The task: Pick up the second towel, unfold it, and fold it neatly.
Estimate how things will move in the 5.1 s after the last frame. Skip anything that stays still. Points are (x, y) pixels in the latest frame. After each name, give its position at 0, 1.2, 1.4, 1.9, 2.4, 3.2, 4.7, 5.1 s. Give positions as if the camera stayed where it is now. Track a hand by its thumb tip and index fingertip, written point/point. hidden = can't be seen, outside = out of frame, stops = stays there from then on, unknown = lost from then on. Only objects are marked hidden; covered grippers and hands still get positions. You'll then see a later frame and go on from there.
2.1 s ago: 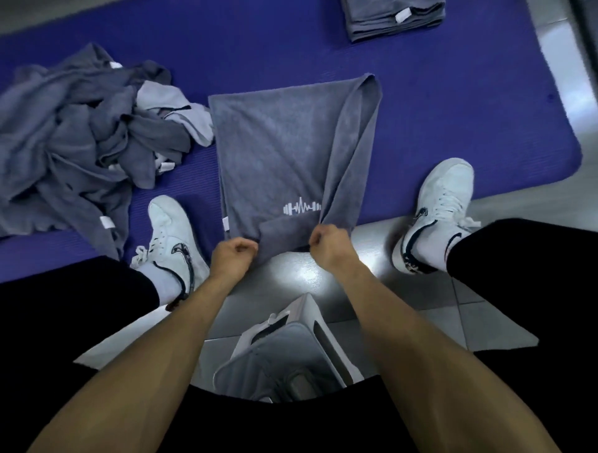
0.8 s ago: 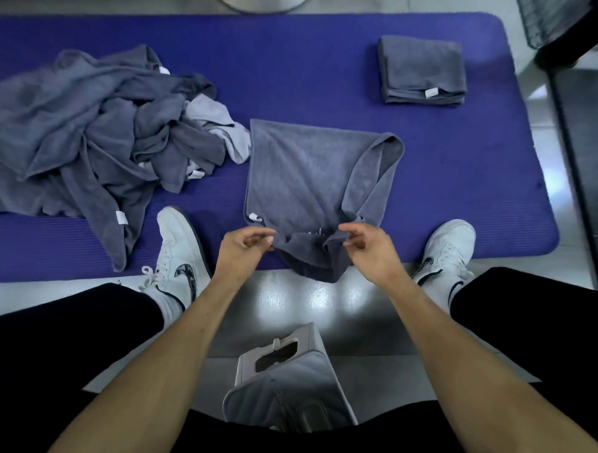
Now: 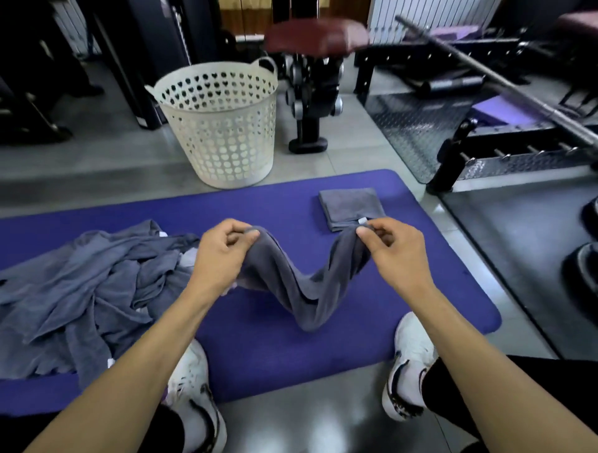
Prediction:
gray towel with white logo: (308, 294) (305, 316) (299, 331) (307, 336) (313, 330) (323, 328) (326, 241) (315, 240)
left hand: (254, 234)/(254, 239) (247, 264)/(243, 271) (253, 291)/(249, 299) (300, 315)/(304, 314) (343, 297)/(344, 296) (353, 284)/(350, 285) (285, 211)/(285, 211) (270, 209)/(276, 205)
right hand: (361, 230)/(361, 232) (376, 280)/(378, 289) (368, 308)/(371, 317) (349, 324)/(346, 315) (362, 336)/(368, 337) (374, 344)/(375, 354) (381, 213)/(385, 219) (361, 209)/(369, 209)

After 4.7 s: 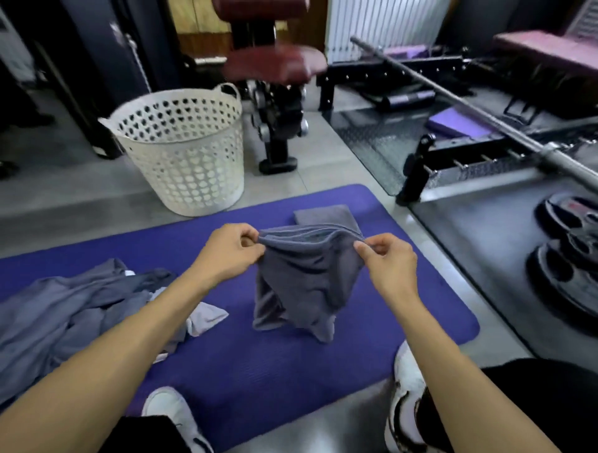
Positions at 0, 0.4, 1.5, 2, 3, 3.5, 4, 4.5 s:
gray towel with white logo: (304, 276) (293, 277) (304, 347) (300, 226) (295, 350) (294, 340) (293, 344) (293, 339)
left hand: (259, 248)/(259, 248) (243, 247)/(249, 243) (256, 267)/(256, 278) (245, 216)/(246, 221) (257, 326)/(253, 331) (263, 314)/(260, 313) (278, 340)/(272, 319) (277, 363)/(275, 363)
right hand: (357, 242)/(362, 248) (336, 241)/(344, 242) (366, 278)/(376, 289) (359, 219)/(359, 218) (335, 318)/(339, 322) (320, 310)/(326, 300) (303, 341)/(307, 318) (309, 354)/(310, 342)

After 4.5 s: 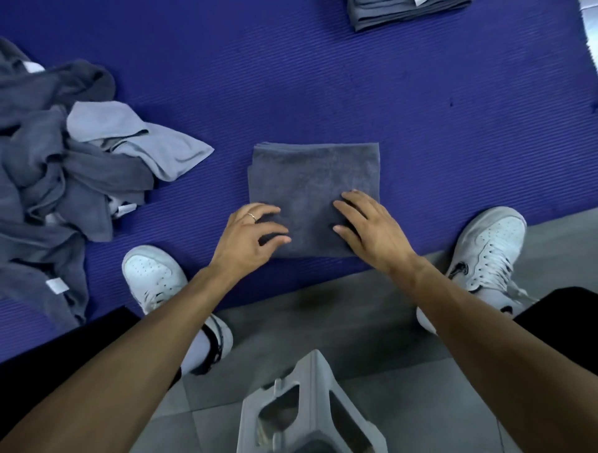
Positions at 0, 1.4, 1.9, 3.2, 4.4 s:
gray towel with white logo: (314, 196) (364, 149) (426, 28) outside outside
left hand: (288, 235)/(286, 230) (349, 86)/(333, 60) outside outside (302, 2)/outside
right hand: (337, 224)/(340, 203) outside/(524, 160) outside outside outside

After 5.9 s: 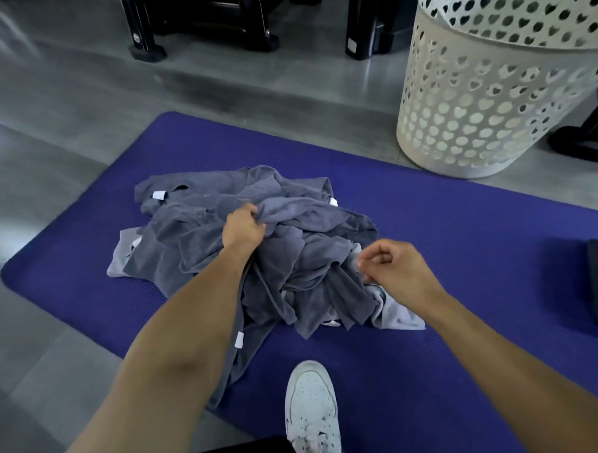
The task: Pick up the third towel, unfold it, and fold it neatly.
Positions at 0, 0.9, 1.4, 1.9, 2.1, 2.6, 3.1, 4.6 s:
gray towel with white logo: (266, 219) outside outside outside hidden outside outside outside
left hand: (262, 226)/(254, 212) outside outside unknown
right hand: (358, 264)/(360, 264) outside unknown

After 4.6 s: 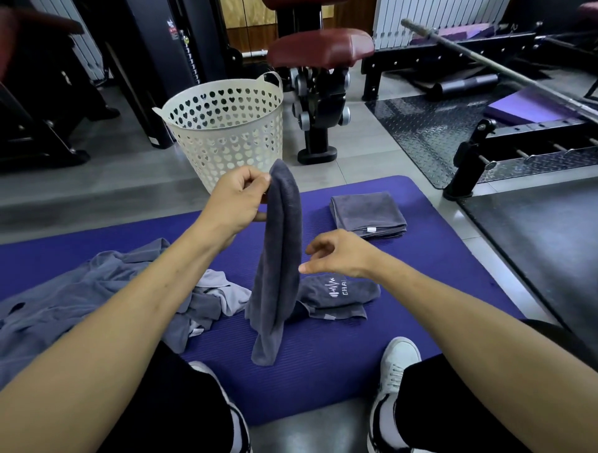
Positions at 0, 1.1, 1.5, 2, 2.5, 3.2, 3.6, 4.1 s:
gray towel with white logo: (278, 271) (309, 262) (277, 251) (271, 251) (272, 250) (284, 260) (293, 261) (300, 268)
left hand: (267, 175)/(272, 185) (302, 202)/(305, 198) (248, 180)/(250, 177) (238, 179)/(237, 177) (239, 175)/(239, 175) (246, 194)/(238, 197) (239, 186)/(242, 190) (266, 219)/(258, 224)
right hand: (299, 271)/(306, 256) (322, 192)/(315, 189) (318, 232)/(321, 230) (322, 242)/(319, 240) (326, 244)/(313, 239) (334, 210)/(331, 214) (350, 186)/(348, 197) (355, 195)/(354, 208)

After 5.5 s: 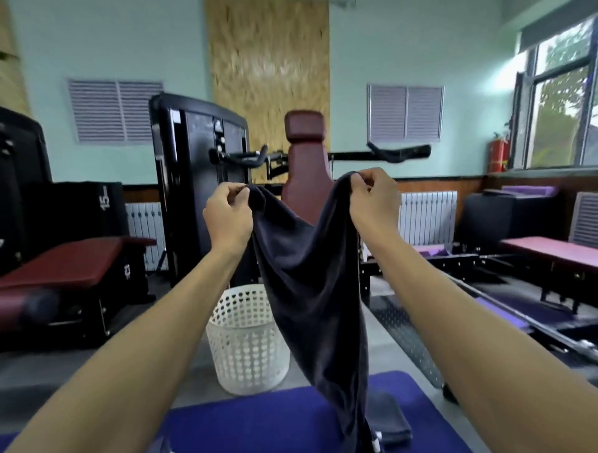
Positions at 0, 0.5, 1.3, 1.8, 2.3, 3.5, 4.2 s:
gray towel with white logo: (316, 304) (317, 316) (285, 263) (286, 279) (289, 398) outside outside
left hand: (243, 189)/(247, 190) (225, 170)/(228, 174) (240, 161)/(243, 161) (241, 188)/(243, 188) (253, 249)/(257, 253) outside outside
right hand: (359, 173)/(354, 176) (392, 158)/(384, 162) (331, 164)/(327, 164) (333, 190)/(330, 195) (352, 251)/(349, 256) outside outside

